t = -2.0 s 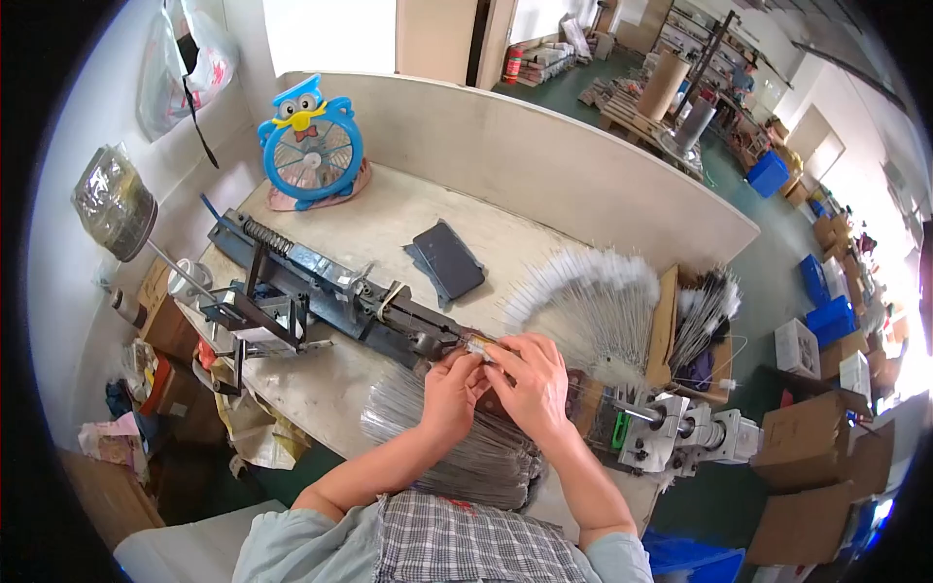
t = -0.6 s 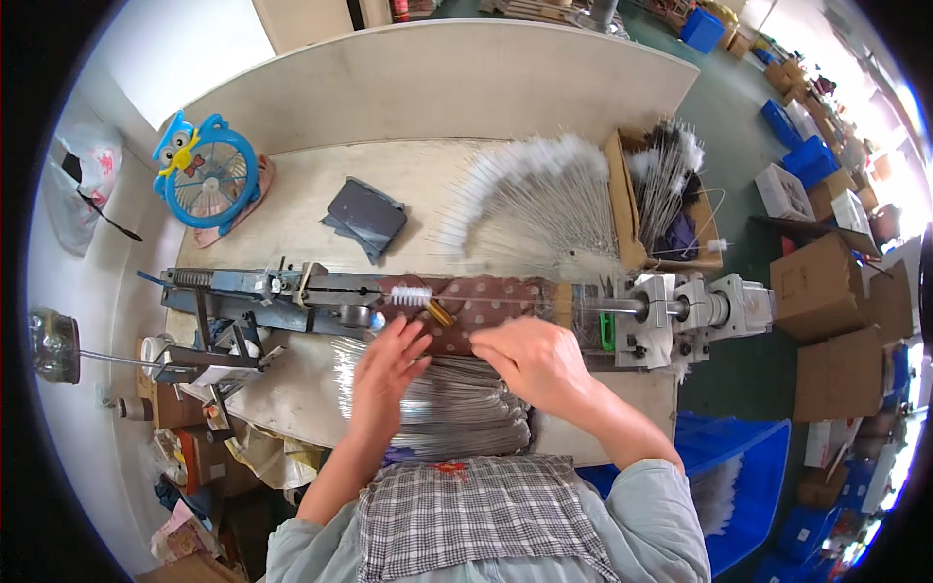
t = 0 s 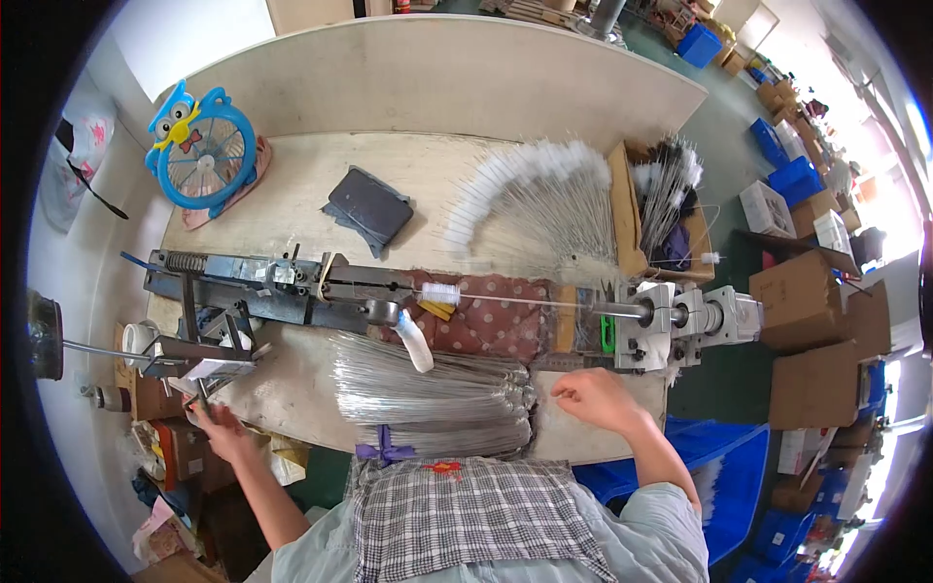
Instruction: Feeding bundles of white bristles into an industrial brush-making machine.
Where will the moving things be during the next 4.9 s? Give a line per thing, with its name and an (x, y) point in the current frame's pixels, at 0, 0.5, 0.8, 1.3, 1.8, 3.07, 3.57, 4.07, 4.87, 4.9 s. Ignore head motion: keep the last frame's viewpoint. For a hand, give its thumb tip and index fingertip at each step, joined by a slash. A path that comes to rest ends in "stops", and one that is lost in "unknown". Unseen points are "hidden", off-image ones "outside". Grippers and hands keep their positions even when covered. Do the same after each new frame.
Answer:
white-wrapped clamp lever handle: (414, 343) (429, 341) (375, 321) (318, 329) (318, 329) (407, 342) (396, 338) (396, 338) hidden hidden
small brass comb tool: (437, 308) (437, 308) (437, 308) (437, 308) (437, 308) (433, 305) (444, 326) (454, 330) (461, 276) (452, 271)
twisted wire brush with white bristles: (443, 294) (443, 294) (443, 294) (443, 294) (460, 244) hidden hidden hidden hidden hidden
thin metal wire stem: hidden hidden hidden (691, 269) (531, 289) (457, 294) stops
tuft of white bristles: hidden hidden hidden hidden hidden hidden hidden (268, 353) (418, 285) (416, 285)
left hand: (196, 408)/(208, 404) (427, 324)/(426, 321) (355, 302)/(382, 316) (501, 361)/(505, 358) (529, 275)/(533, 262) (415, 331)/(415, 326) (313, 341)/(316, 336) (272, 356)/(277, 359) (421, 301)/(430, 301) (415, 301)/(425, 301)
right hand: (564, 399)/(558, 394) (565, 396)/(555, 392) (567, 406)/(562, 397) (698, 318)/(691, 302) (568, 310)/(570, 306) (458, 316)/(454, 306) (443, 334)/(446, 321) (468, 335)/(462, 314) (477, 292)/(477, 277) (466, 283)/(469, 268)

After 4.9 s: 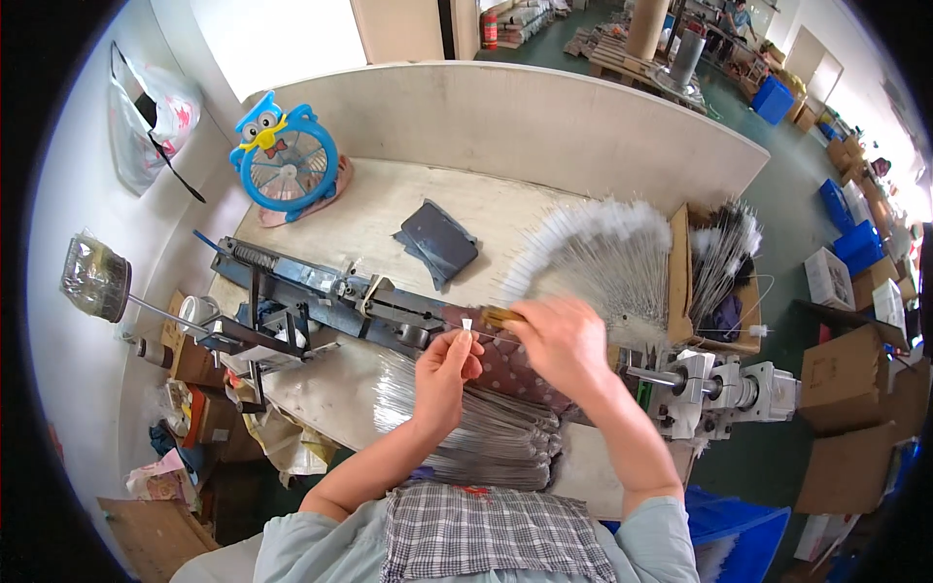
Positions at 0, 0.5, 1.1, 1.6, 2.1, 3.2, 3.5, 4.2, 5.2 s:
small brass comb tool: (500, 316) (479, 336) (466, 321) (465, 325) hidden (474, 342) stops
left hand: (463, 338)/(472, 339) (448, 329)/(484, 342) (462, 337)/(468, 335) (464, 338)/(466, 333) (459, 338)/(471, 333) (436, 333)/(464, 334) (421, 332)/(467, 327) (236, 387)/(248, 385) (461, 356)/(472, 363)
right hand: (510, 329)/(515, 316) (486, 330)/(489, 323) (480, 344)/(477, 326) (486, 350)/(479, 328) (482, 346)/(480, 318) (510, 356)/(514, 342) (513, 353)/(513, 338) (525, 426)/(526, 419) (548, 405)/(546, 403)

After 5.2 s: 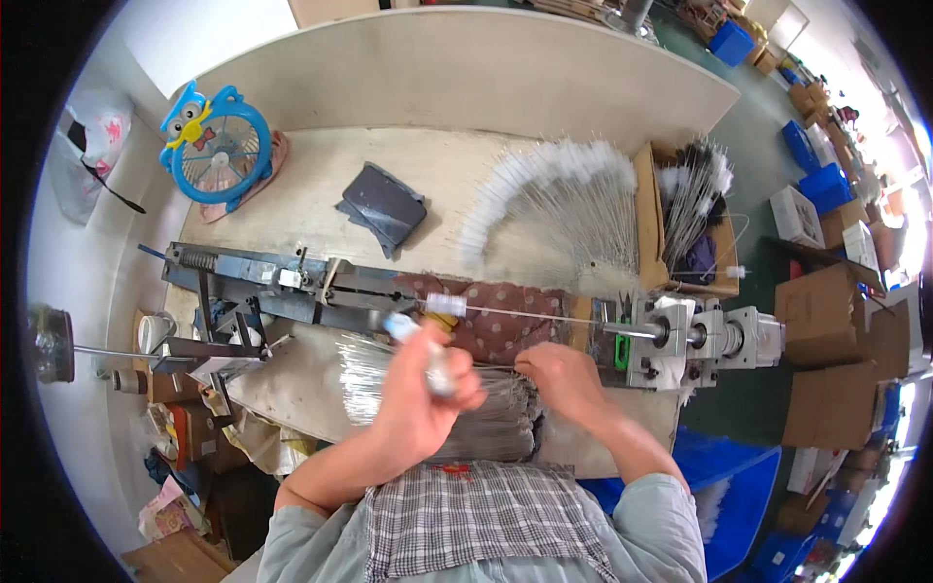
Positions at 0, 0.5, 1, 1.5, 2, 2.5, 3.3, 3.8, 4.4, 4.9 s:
white-wrapped clamp lever handle: (421, 354) (327, 340) (327, 340) (327, 340) (327, 340) (327, 340) (417, 347) (397, 336) (404, 345) (404, 345)
small brass comb tool: (442, 318) (442, 318) (442, 318) (442, 318) (442, 318) (442, 318) (438, 314) (437, 312) (440, 340) (482, 300)
thin metal wire stem: (518, 313) (518, 313) (506, 261) hidden hidden hidden hidden hidden hidden hidden
tuft of white bristles: (446, 305) (446, 305) (469, 258) hidden hidden hidden hidden hidden hidden hidden
thin metal wire stem: hidden hidden hidden (559, 275) (548, 291) (516, 312) (527, 309) (516, 307) stops
tuft of white bristles: hidden hidden hidden hidden hidden hidden hidden hidden (279, 347) (403, 338)
left hand: (423, 330)/(437, 335) (467, 377)/(479, 380) (572, 280)/(574, 266) (410, 391)/(412, 382) (434, 389)/(435, 380) (437, 380)/(437, 370) (426, 336)/(412, 353) (424, 347)/(415, 341) (273, 350)/(285, 353) (401, 352)/(407, 354)
right hand: (524, 367)/(523, 365) (538, 372)/(536, 363) (544, 383)/(538, 369) (598, 304)/(596, 286) (588, 322)/(591, 318) (528, 324)/(529, 314) (423, 300)/(425, 297) (442, 326)/(440, 317) (453, 342)/(446, 328) (501, 307)/(496, 289)

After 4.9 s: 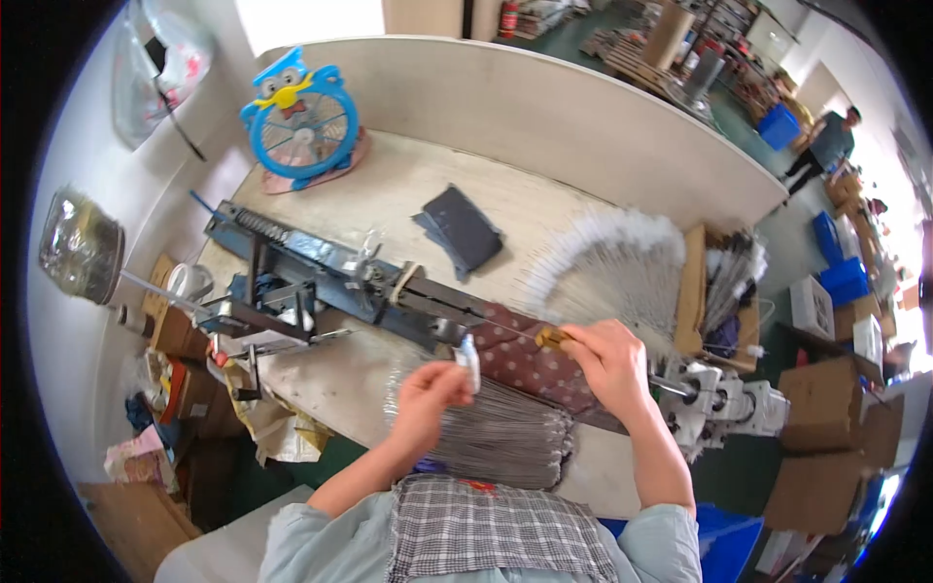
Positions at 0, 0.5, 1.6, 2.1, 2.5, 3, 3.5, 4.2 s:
small brass comb tool: (553, 338) (557, 367) (509, 333) (507, 320) (503, 320) (505, 320) (505, 319) hidden
tuft of white bristles: (462, 359) (568, 343) (505, 331) (524, 333) (508, 334) stops
left hand: (458, 371)/(462, 374) (537, 349)/(542, 348) (472, 328)/(498, 331) (498, 335)/(502, 330) (497, 335)/(502, 331) (495, 334)/(503, 330) (482, 333)/(498, 331) (496, 334)/(503, 327)
right hand: (567, 347)/(567, 331) (577, 372)/(577, 357) (504, 342)/(513, 316) (529, 347)/(530, 330) (519, 347)/(516, 325) (520, 350)/(520, 328) (517, 344)/(527, 318) (521, 345)/(530, 327)

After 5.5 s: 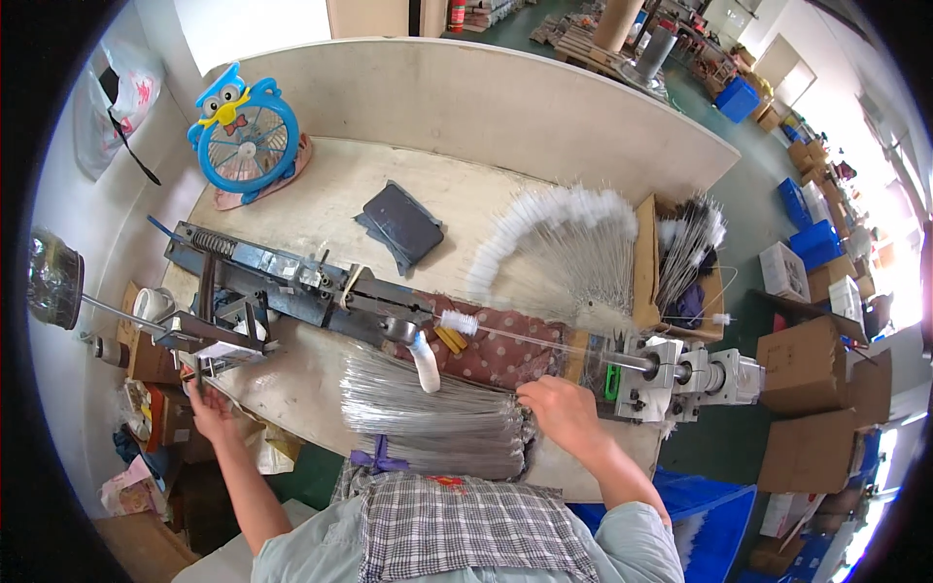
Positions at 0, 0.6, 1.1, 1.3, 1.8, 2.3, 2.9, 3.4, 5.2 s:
white-wrapped clamp lever handle: (424, 363) (433, 364) (350, 338) (349, 337) (349, 337) (349, 337) (427, 361) (416, 346) (412, 358)
small brass comb tool: (450, 338) (450, 338) (450, 338) (450, 338) (450, 338) hidden hidden (448, 335) (517, 344)
thin metal wire stem: hidden hidden hidden (677, 284) (557, 282) (501, 332) (526, 336) (568, 348) (568, 348)
left hand: (187, 385)/(198, 384) (424, 355)/(429, 349) (342, 327)/(384, 356) (422, 376)/(441, 405) (554, 331)/(554, 325) (430, 384)/(431, 374) (432, 348)/(411, 364) (436, 351)/(431, 351) (498, 336)/(505, 338)
right hand: (527, 401)/(524, 396) (546, 403)/(530, 392) (563, 399)/(553, 385) (665, 363)/(661, 340) (603, 332)/(603, 321) (445, 331)/(449, 325) (435, 316)/(440, 313) (458, 360)/(457, 339) (536, 344)/(535, 330)

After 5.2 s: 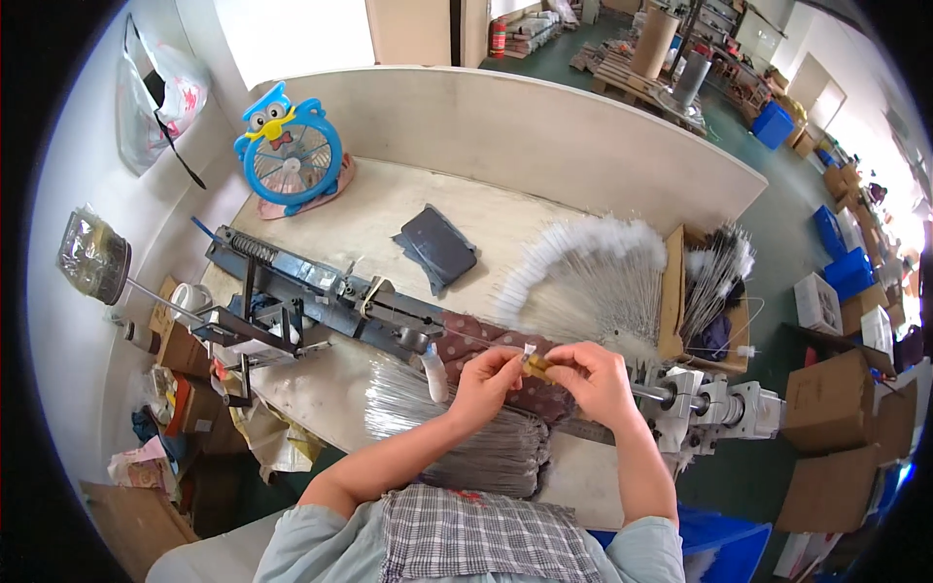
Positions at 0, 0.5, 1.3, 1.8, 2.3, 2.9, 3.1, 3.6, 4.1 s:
small brass comb tool: (536, 367) (471, 329) (478, 343) (472, 331) (466, 329) (471, 327) (472, 327) (474, 344) (474, 344)
thin metal wire stem: (503, 344) (503, 344) (503, 344) hidden hidden hidden hidden (527, 365) (539, 360)
tuft of white bristles: (529, 350) (471, 335) (466, 336) (472, 337) stops
left hand: (518, 359)/(525, 362) (467, 344)/(476, 350) (448, 340)/(465, 343) (468, 346)/(473, 340) (459, 345)/(466, 338) (465, 344)/(472, 338) (469, 344)/(472, 339) (427, 340)/(465, 341) (394, 370)/(401, 359)
right hand: (554, 368)/(553, 354) (483, 333)/(487, 326) (476, 348)/(479, 324) (494, 356)/(493, 338) (481, 353)/(478, 333) (488, 354)/(484, 333) (487, 352)/(484, 335) (509, 368)/(514, 359) (519, 425)/(524, 418)

